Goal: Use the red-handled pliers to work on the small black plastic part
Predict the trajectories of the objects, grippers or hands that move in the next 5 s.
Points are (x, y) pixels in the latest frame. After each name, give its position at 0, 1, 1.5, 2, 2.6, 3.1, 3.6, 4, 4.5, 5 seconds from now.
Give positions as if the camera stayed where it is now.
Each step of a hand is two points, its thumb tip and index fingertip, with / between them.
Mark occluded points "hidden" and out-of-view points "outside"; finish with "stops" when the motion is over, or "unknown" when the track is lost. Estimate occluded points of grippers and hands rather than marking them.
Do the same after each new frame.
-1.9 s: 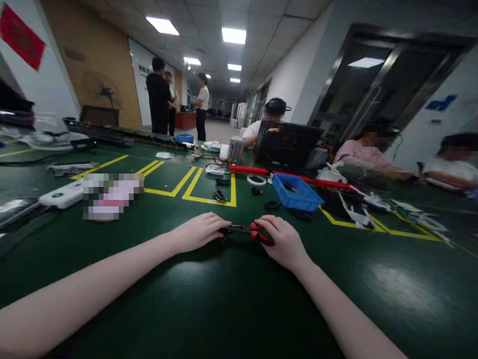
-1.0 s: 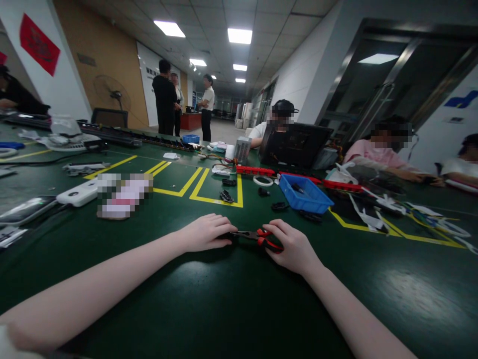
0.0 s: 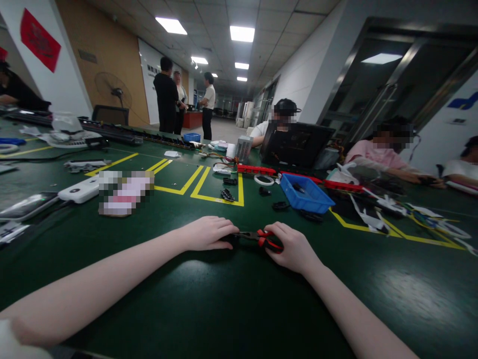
left hand: (232, 247)/(237, 234) (231, 241)/(240, 232) (231, 240)/(240, 230) (229, 239)/(239, 229) (231, 242)/(238, 232) (231, 242)/(238, 234) (231, 240)/(238, 228) (231, 240)/(240, 227) (231, 239)/(243, 225) (231, 238)/(245, 225)
right hand: (268, 245)/(264, 233) (267, 245)/(264, 233) (268, 242)/(263, 227) (271, 239)/(260, 223) (268, 244)/(262, 225) (268, 246)/(263, 230) (267, 243)/(263, 225) (268, 243)/(263, 226) (266, 245)/(261, 232) (268, 242)/(263, 226)

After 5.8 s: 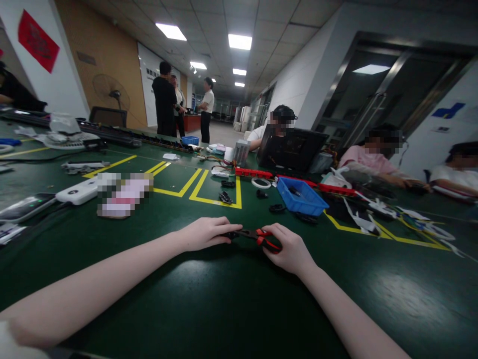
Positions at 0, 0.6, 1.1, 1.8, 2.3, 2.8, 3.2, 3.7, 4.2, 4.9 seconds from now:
small black plastic part: (232, 235) (232, 235) (230, 236) (230, 235) (228, 230) (227, 229) (226, 230) (226, 230) (220, 232) (221, 231)
left hand: (228, 240)/(243, 226) (229, 241)/(242, 226) (230, 241)/(237, 230) (230, 241)/(237, 230) (229, 234)/(236, 224) (229, 234)/(234, 227) (228, 233)/(235, 227) (220, 226)/(232, 231) (226, 243)/(230, 235) (226, 245)/(236, 225)
right hand: (265, 245)/(261, 232) (264, 245)/(260, 231) (266, 243)/(263, 228) (267, 243)/(263, 229) (262, 242)/(264, 224) (261, 241)/(262, 224) (265, 240)/(262, 221) (264, 238)/(265, 221) (260, 244)/(257, 226) (257, 250)/(256, 233)

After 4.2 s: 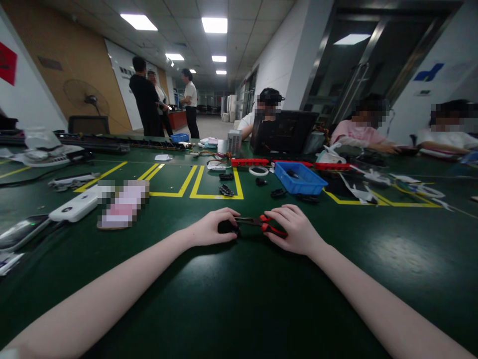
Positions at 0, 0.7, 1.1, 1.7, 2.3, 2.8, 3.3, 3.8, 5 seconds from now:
small black plastic part: (227, 226) (228, 225) (229, 229) (230, 230) (230, 232) (233, 234) (233, 234) (237, 235) (233, 232)
left hand: (235, 236)/(237, 227) (235, 238)/(242, 216) (236, 238)/(243, 223) (236, 240)/(243, 226) (237, 240)/(241, 231) (239, 241)/(244, 233) (239, 242)/(245, 233) (239, 241)/(249, 225) (238, 239)/(246, 228)
right hand: (268, 231)/(263, 215) (266, 237)/(262, 221) (265, 238)/(263, 224) (267, 240)/(264, 226) (266, 242)/(264, 224) (271, 236)/(263, 220) (270, 236)/(266, 225) (271, 236)/(266, 225) (272, 234)/(267, 221)

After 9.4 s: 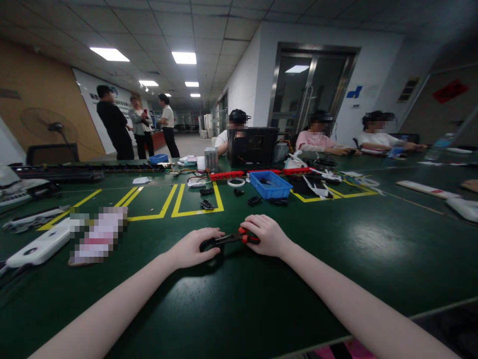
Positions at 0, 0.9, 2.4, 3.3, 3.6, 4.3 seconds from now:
left hand: (218, 250)/(225, 239) (221, 254)/(224, 242) (222, 254)/(218, 245) (220, 253)/(221, 229) (220, 248)/(217, 233) (218, 243)/(220, 240)

